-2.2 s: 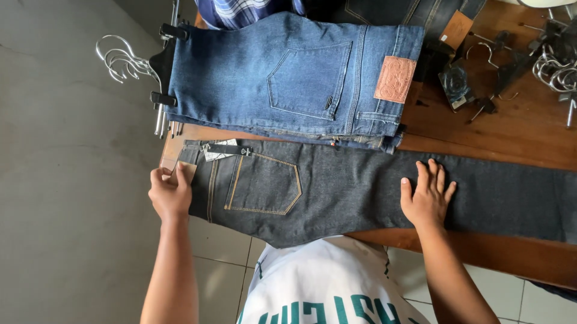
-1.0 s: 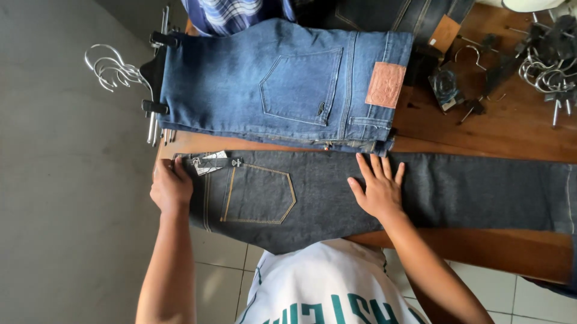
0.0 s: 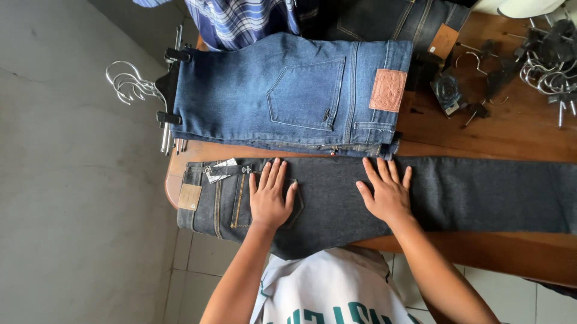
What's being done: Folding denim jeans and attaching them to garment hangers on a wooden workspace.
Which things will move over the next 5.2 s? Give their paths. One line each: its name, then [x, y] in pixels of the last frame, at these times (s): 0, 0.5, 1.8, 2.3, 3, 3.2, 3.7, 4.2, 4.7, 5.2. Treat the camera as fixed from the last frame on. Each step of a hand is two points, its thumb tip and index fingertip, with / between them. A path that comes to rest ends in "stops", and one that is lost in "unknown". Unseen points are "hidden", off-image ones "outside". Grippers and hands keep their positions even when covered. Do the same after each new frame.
left hand: [296, 185]/[284, 163] [296, 188]/[284, 162] [449, 208]/[451, 186] [467, 209]/[459, 175] [466, 209]/[459, 175] [468, 209]/[459, 175] [393, 193]/[384, 167] [360, 192]/[346, 169] [344, 194]/[332, 169] [275, 202]/[264, 179]
right hand: [360, 184]/[366, 162] [297, 206]/[294, 180] [517, 198]/[530, 178] [548, 196]/[558, 179] [503, 196]/[509, 172] [561, 194]/[572, 173] [557, 194]/[569, 175] [473, 185]/[491, 168] [362, 186]/[365, 163] [364, 188]/[366, 165]

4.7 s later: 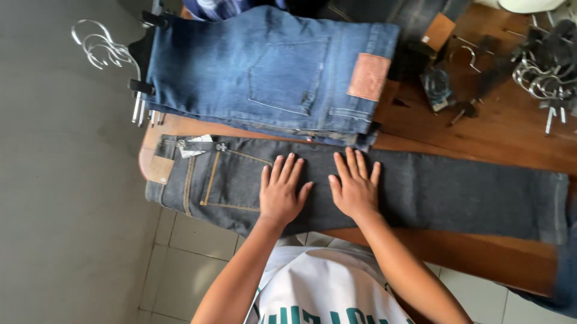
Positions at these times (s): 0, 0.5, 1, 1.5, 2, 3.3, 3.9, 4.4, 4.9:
dark gray denim jeans: [325, 187] [325, 187] [325, 187] [325, 187] [312, 180] [337, 192] stops
left hand: [311, 184]/[301, 159] [242, 188]/[232, 163] [201, 185]/[191, 165] [178, 194]/[145, 203] [162, 193]/[168, 196] [192, 171]/[174, 156] [201, 170]/[180, 153] [202, 170]/[182, 155] [276, 188]/[274, 161]
right hand: [331, 177]/[336, 155] [333, 179]/[338, 157] [330, 177]/[336, 154] [321, 175]/[328, 158] [180, 160]/[191, 139] [173, 143]/[192, 137] [212, 172]/[207, 147] [296, 173]/[298, 150] [285, 185]/[287, 158]

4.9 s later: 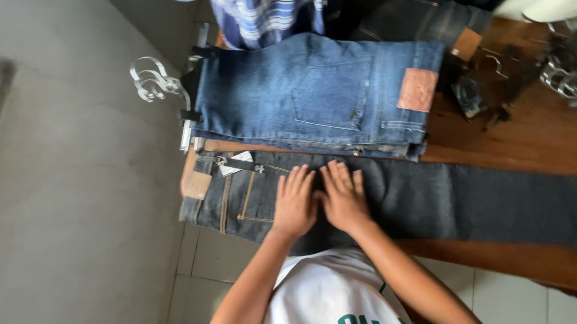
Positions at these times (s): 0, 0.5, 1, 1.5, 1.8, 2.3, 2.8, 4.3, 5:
dark gray denim jeans: [383, 200] [383, 200] [383, 200] [383, 200] [383, 200] [383, 200] [383, 200] [389, 208] [409, 188]
left hand: [316, 199]/[313, 172] [335, 197]/[322, 169] [335, 200]/[324, 170] [470, 211]/[470, 183] [472, 219]/[470, 186] [492, 235]/[469, 189] [464, 221]/[454, 190] [315, 183]/[296, 163] [308, 201]/[314, 195]
right hand: [322, 196]/[323, 168] [370, 189]/[375, 166] [424, 193]/[436, 170] [480, 199]/[480, 178] [512, 204]/[513, 184] [525, 213]/[536, 190] [565, 220]/outside [568, 209]/[565, 201] outside

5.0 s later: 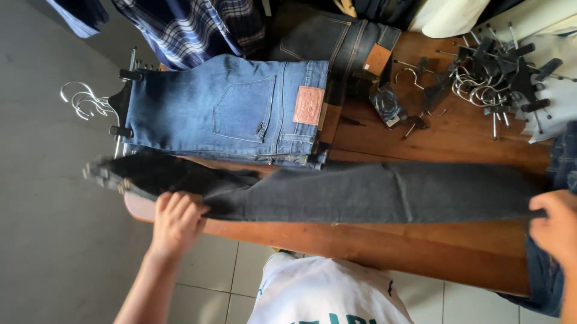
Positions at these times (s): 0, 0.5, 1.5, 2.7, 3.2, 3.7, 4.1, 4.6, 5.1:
dark gray denim jeans: [316, 195] [324, 219] [292, 218] [309, 211] stops
left hand: [204, 214]/[205, 208] [218, 261]/[223, 248] [161, 238]/[171, 238] [193, 188]/[190, 175] [199, 189]/[192, 165] [201, 187]/[195, 165] [202, 187]/[194, 165] [242, 201]/[238, 178] [285, 209]/[279, 186]
right hand: [545, 221]/[536, 208] [501, 259]/[494, 251] [236, 179]/[254, 165] [208, 193]/[208, 172] [216, 189]/[218, 167] [228, 197]/[228, 174] [284, 196]/[287, 174] [282, 188]/[284, 167] [320, 208]/[323, 185]

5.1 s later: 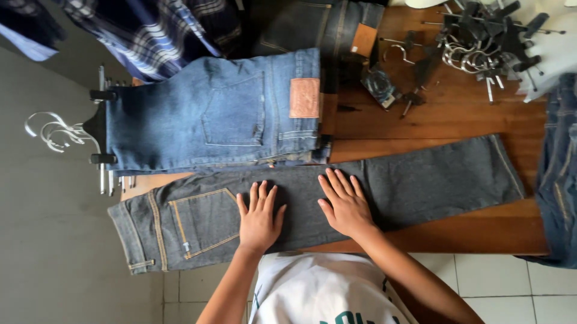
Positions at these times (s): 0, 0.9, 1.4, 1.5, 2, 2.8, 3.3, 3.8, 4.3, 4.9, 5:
dark gray denim jeans: [311, 205] [311, 205] [323, 210] [325, 210] [338, 213] [362, 213] stops
left hand: [285, 208]/[275, 186] [363, 256]/[364, 243] [370, 251]/[371, 248] [371, 251]/[371, 248] [390, 249]/[395, 245] [388, 220]/[378, 186] [397, 218]/[380, 184] [411, 202]/[406, 175] [429, 207]/[415, 174] [349, 208]/[332, 185] [349, 208]/[332, 185]
right hand: [320, 201]/[320, 178] [401, 244]/[401, 229] [431, 239]/[429, 241] [429, 239]/[430, 240] [431, 240]/[431, 242] [382, 195]/[382, 171] [455, 184]/[464, 161] [454, 186]/[466, 161] [496, 170]/[501, 147] [488, 170]/[494, 148] [494, 174]/[504, 157]

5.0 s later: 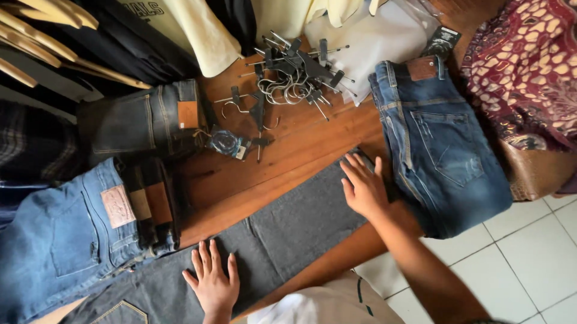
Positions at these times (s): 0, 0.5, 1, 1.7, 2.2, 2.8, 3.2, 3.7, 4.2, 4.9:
dark gray denim jeans: [185, 288] [183, 288] [198, 278] [217, 272] [187, 290] [183, 287] [173, 288] [169, 289] [166, 292] [171, 289]
left hand: [233, 259]/[210, 244] [231, 260]/[210, 245] [203, 280]/[224, 265] outside outside outside outside outside outside [134, 308]/[115, 291]
right hand: [344, 181]/[343, 164] [372, 210]/[374, 211] [280, 263]/[282, 259] [240, 264]/[244, 246] [200, 298]/[194, 276] [188, 299]/[188, 269] [185, 295]/[181, 268] [217, 313]/[203, 294] [207, 321]/[207, 291] [153, 312]/[146, 287]

